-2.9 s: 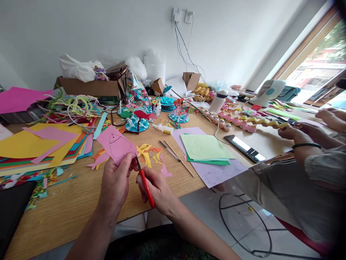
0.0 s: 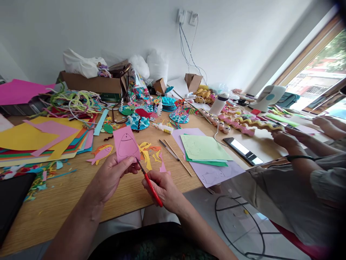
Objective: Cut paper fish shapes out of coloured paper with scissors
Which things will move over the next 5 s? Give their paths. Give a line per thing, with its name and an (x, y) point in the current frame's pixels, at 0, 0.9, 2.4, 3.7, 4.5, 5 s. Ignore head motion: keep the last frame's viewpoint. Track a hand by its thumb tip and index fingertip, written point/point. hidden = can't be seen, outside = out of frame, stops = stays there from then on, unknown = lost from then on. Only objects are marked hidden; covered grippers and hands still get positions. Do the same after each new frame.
pink paper with a fish drawing: (126, 145) (131, 146) (134, 150) (129, 151) (128, 151) (136, 155)
red-handled scissors: (149, 183) (150, 183) (151, 183) (152, 182) (153, 182) (155, 181)
left hand: (138, 159)/(139, 160) (138, 159)/(138, 161) (138, 161)/(137, 168) (139, 152)/(133, 151) (139, 153)/(129, 160) (147, 158)/(140, 154)
right hand: (139, 180)/(150, 190) (141, 181)/(154, 191) (143, 183)/(155, 192) (143, 176)/(147, 187) (144, 177)/(149, 189) (148, 173)/(144, 186)

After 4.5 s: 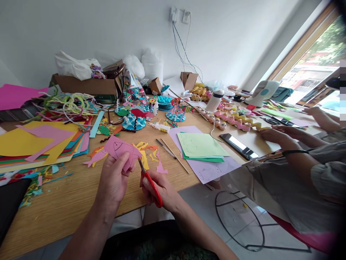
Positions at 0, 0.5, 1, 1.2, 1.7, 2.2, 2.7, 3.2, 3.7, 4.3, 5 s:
pink paper with a fish drawing: (123, 152) (131, 156) (132, 159) (132, 160) stops
left hand: (134, 153)/(124, 160) (142, 157)/(135, 154) (142, 159)/(136, 155) (143, 159)/(135, 157) (143, 162)/(138, 169) (145, 162)/(139, 166) (146, 161)/(141, 164) (145, 159)/(141, 160) stops
right hand: (139, 177)/(146, 188) (143, 172)/(140, 186) (146, 174)/(143, 186) (143, 176)/(140, 187) (144, 178)/(144, 191) (145, 176)/(145, 191) (146, 177)/(144, 189) (145, 176)/(146, 189) (141, 177)/(146, 190) stops

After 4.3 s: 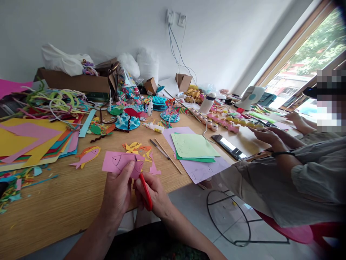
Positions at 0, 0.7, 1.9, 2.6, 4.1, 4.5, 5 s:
left hand: (137, 160)/(131, 161) (138, 161)/(131, 161) (138, 162)/(133, 160) (136, 161)/(132, 160) (132, 167)/(132, 163) (134, 171)/(134, 168) (133, 170)/(134, 166)
right hand: (132, 179)/(137, 190) (134, 179)/(136, 190) (138, 178)/(137, 190) (135, 180)/(138, 192) (131, 190)/(143, 199) stops

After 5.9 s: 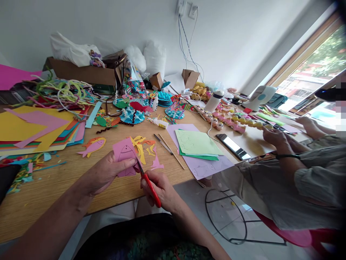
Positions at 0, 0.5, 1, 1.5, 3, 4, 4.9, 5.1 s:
pink paper with a fish drawing: (125, 156) (126, 157) (126, 158) (126, 158) (126, 163) (127, 165) stops

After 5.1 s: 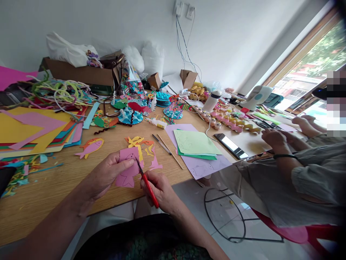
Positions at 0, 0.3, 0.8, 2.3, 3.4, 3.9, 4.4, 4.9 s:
pink paper with a fish drawing: (127, 168) (127, 168) (127, 169) (126, 171) (124, 175) (123, 174) (129, 159) (124, 157)
red-handled scissors: (146, 182) (146, 181) (146, 182) (146, 183) (148, 185) (148, 184) (151, 175) (140, 175)
left hand: (140, 163)/(141, 162) (138, 163)/(140, 163) (140, 164)/(139, 164) (142, 164)/(142, 163) (141, 171)/(142, 168) (140, 169)/(142, 167) (126, 163)/(133, 156) unknown
right hand: (137, 179)/(147, 190) (136, 180)/(147, 191) (137, 180)/(146, 191) (138, 182)/(147, 191) (138, 185)/(149, 192) (139, 183)/(151, 191) (143, 171)/(148, 183) (129, 170)/(135, 182)

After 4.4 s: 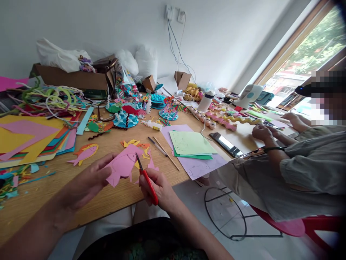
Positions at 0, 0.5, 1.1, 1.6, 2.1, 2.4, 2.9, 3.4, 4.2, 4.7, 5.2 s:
pink paper with a fish drawing: (123, 164) (118, 162) (112, 161) stops
red-handled scissors: (146, 178) (135, 180) (137, 180) (141, 181) (142, 181) (142, 181) (143, 183) (144, 183) (143, 187) stops
right hand: (137, 175)/(144, 187) (124, 175)/(131, 187) (127, 174)/(133, 186) (130, 176)/(136, 187) (132, 177)/(139, 189) (131, 178)/(140, 189) (132, 181)/(138, 190) (131, 180)/(141, 190) (131, 186)/(143, 196) stops

